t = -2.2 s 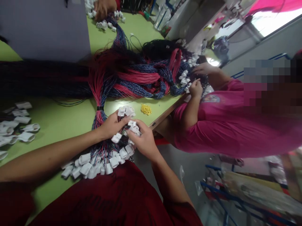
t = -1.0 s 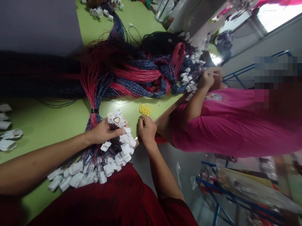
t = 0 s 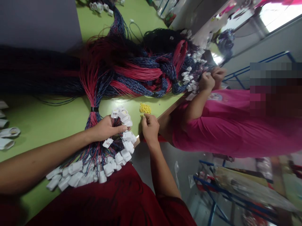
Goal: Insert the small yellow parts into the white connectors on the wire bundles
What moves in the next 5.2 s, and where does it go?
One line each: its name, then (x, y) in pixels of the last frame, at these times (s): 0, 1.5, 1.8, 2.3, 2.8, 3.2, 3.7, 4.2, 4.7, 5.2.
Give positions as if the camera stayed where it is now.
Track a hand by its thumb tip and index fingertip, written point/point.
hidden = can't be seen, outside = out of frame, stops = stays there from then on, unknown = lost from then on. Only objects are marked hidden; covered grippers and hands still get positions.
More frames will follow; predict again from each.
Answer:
bunch of wired white connectors: (121, 117) (119, 118) (119, 117) (119, 118) (119, 120) (120, 120) (119, 117) (119, 117) (111, 114) (118, 120)
left hand: (128, 128)/(128, 128) (127, 128)/(128, 124) (126, 129)/(128, 126) (127, 129)/(128, 125) (128, 130)/(129, 125) (128, 130)/(128, 125) (127, 128)/(128, 125) (126, 127)/(124, 126) (125, 125)/(120, 124) (129, 130)/(127, 125)
right hand: (145, 118)/(142, 116) (138, 124)/(138, 124) (136, 126)/(133, 127) (131, 125)/(130, 125) (134, 127)/(131, 127) (134, 128)/(129, 125) (135, 130)/(129, 123) (134, 130)/(128, 125) (132, 137)/(132, 128) (142, 122)/(138, 124)

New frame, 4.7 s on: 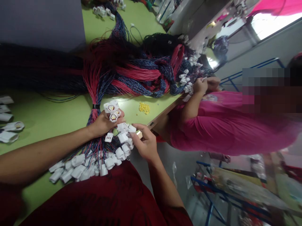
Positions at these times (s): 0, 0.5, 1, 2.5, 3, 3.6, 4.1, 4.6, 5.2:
bunch of wired white connectors: (112, 111) (119, 117) (116, 111) (119, 113) (114, 108) (118, 110) (117, 108) (118, 111) (118, 112)
small yellow part: hidden hidden hidden hidden hidden hidden hidden (140, 112) (131, 117)
left hand: (126, 121)/(121, 121) (130, 126)/(127, 122) (128, 117)/(130, 115) (128, 121)/(127, 118) (125, 113)/(123, 111) (129, 118)/(122, 121) (130, 117)/(124, 121) (128, 119)/(125, 123) (127, 121)/(126, 125)
right hand: (133, 132)/(132, 125) (142, 120)/(138, 122) (138, 114)/(137, 115) (132, 120)/(133, 118) (123, 128)/(124, 126) (145, 116)/(142, 114) (145, 117)/(142, 116) (141, 114)/(140, 114) (135, 119)/(131, 118)

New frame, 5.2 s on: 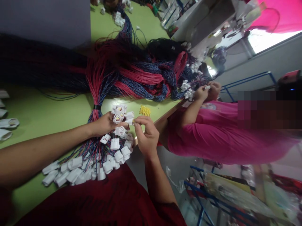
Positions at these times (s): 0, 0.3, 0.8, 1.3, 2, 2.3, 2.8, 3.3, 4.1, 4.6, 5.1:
right hand: (137, 123)/(134, 122) (136, 126)/(131, 122) (135, 128)/(131, 122) (127, 130)/(128, 123) (142, 118)/(139, 114) (145, 119)/(143, 117) (140, 118)/(139, 120) (139, 124)/(138, 121) (136, 128)/(132, 121) (135, 130)/(130, 123) (128, 138)/(133, 124)

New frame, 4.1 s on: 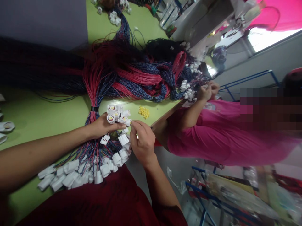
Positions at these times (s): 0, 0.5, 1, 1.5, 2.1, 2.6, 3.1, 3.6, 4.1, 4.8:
small yellow part: hidden hidden hidden hidden hidden hidden hidden (137, 124) (131, 123) hidden
left hand: (126, 126)/(125, 124) (126, 126)/(125, 124) (126, 120)/(124, 123) (126, 127)/(125, 126) (126, 123)/(116, 125) stops
right hand: (133, 129)/(129, 123) (133, 131)/(128, 124) (126, 140)/(130, 126) (131, 130)/(129, 128) (143, 116)/(141, 118) (142, 118)/(140, 119) (141, 114)/(141, 116) (139, 123)/(139, 124) (132, 123)/(134, 125) (131, 124)/(132, 123)

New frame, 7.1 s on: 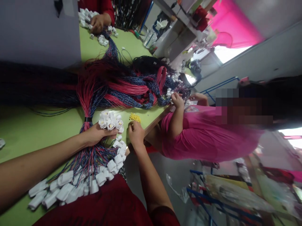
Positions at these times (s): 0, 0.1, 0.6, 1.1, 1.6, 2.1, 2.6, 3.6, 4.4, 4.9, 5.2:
bunch of wired white connectors: (110, 121) (111, 122) (109, 120) (110, 120) (108, 120) (109, 120) (108, 121) (73, 97) (8, 106) (2, 135) outside
red and blue wire bundle with white connectors: (85, 163) (85, 163) (86, 162) (87, 161) (86, 163) (87, 162) (87, 162) (90, 157) (78, 149) (88, 155) (91, 163)
small yellow part: hidden hidden (135, 124) (128, 127) (124, 128) (123, 127) hidden hidden hidden hidden hidden
left hand: (120, 131)/(115, 133) (119, 131)/(115, 134) (119, 129)/(117, 132) (119, 130)/(116, 133) (119, 130)/(114, 132) (120, 130)/(115, 131) (120, 130)/(114, 133) (99, 106)/(90, 107) (44, 108)/(46, 114) unknown
right hand: (131, 125)/(129, 123) (132, 125)/(130, 122) (135, 126)/(133, 124) (131, 126)/(129, 127) (125, 127)/(125, 131) (124, 126)/(124, 130) (123, 127)/(124, 127) (113, 153)/(113, 154) (22, 213)/(34, 179) (62, 216)/(68, 194) (126, 151)/(120, 153)

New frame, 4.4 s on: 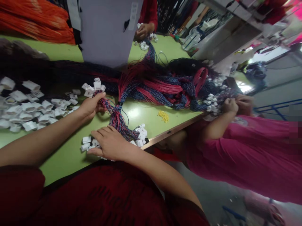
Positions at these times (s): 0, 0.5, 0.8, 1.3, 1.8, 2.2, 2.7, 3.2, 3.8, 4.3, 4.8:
bunch of wired white connectors: (94, 88) (95, 105) (95, 116) stops
red and blue wire bundle with white connectors: (119, 127) (127, 131) (129, 137) (127, 138) (130, 135) (126, 136) (128, 143) (128, 141) (127, 143) (124, 146) (126, 144)
right hand: (89, 151)/(94, 136) (110, 162)/(111, 153) (157, 136)/(151, 137) (165, 135)/(161, 136) (157, 123)/(155, 117) (129, 143)/(130, 144) (170, 126)/(168, 118) (148, 123)/(152, 112) (158, 132)/(159, 126) (163, 127)/(160, 125) (159, 120)/(157, 118)

